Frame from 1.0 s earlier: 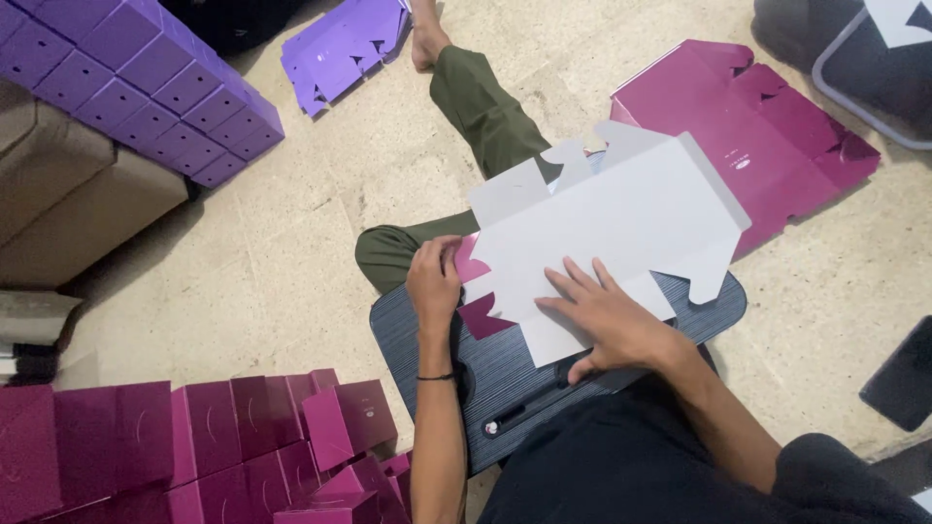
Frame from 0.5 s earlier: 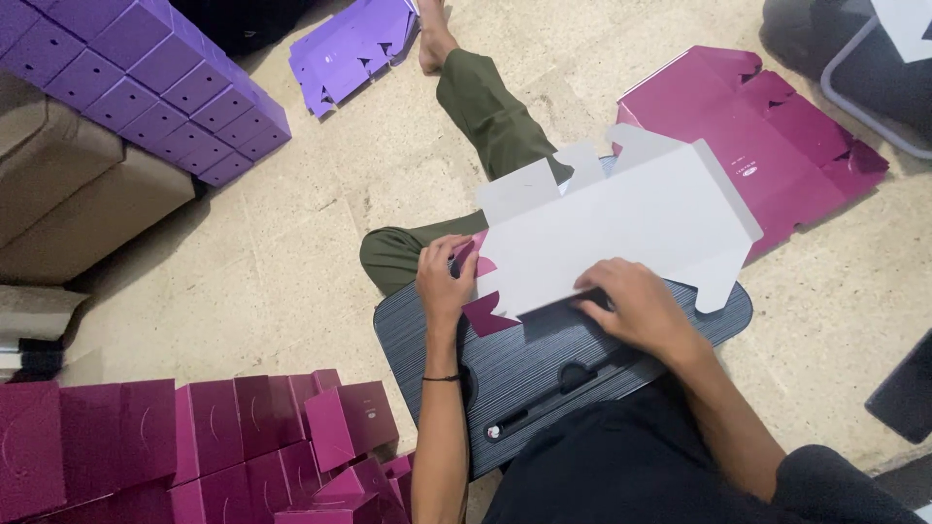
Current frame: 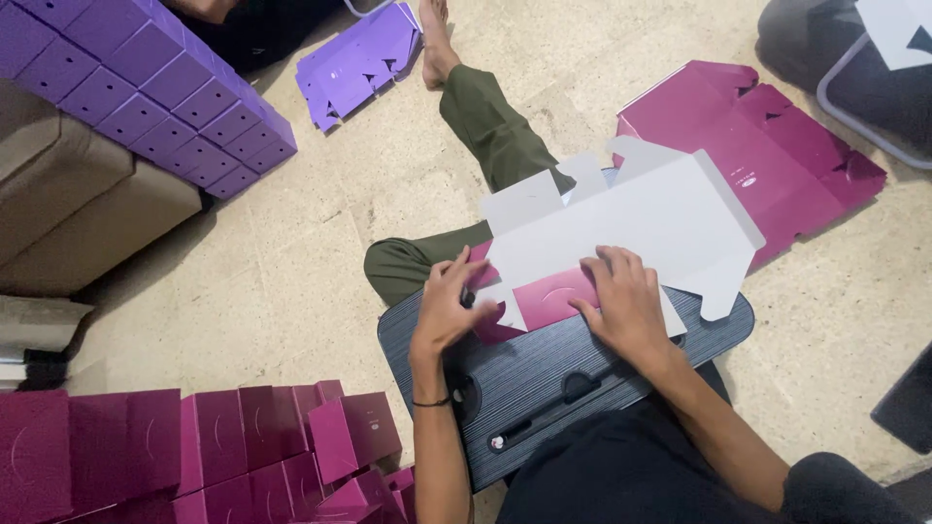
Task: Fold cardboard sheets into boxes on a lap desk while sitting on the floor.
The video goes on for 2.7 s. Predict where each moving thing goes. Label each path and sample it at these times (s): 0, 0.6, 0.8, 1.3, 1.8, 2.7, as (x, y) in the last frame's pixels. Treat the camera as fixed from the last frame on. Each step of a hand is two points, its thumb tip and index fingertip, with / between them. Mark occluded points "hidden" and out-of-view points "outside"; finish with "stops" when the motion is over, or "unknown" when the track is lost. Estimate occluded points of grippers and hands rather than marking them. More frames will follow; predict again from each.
white and magenta cardboard box sheet: (615, 242) (620, 245) (619, 245) (619, 250) (621, 249) (567, 262)
left hand: (503, 303)/(486, 263) (524, 277)/(494, 245) (527, 267)/(490, 236) (530, 270)/(498, 232) (532, 268)/(499, 230) (526, 277)/(489, 233)
right hand: (574, 302)/(584, 262) (528, 328)/(535, 276) (518, 344)/(531, 285) (519, 402)/(523, 317) (548, 374)/(571, 310) (585, 383)/(553, 312)

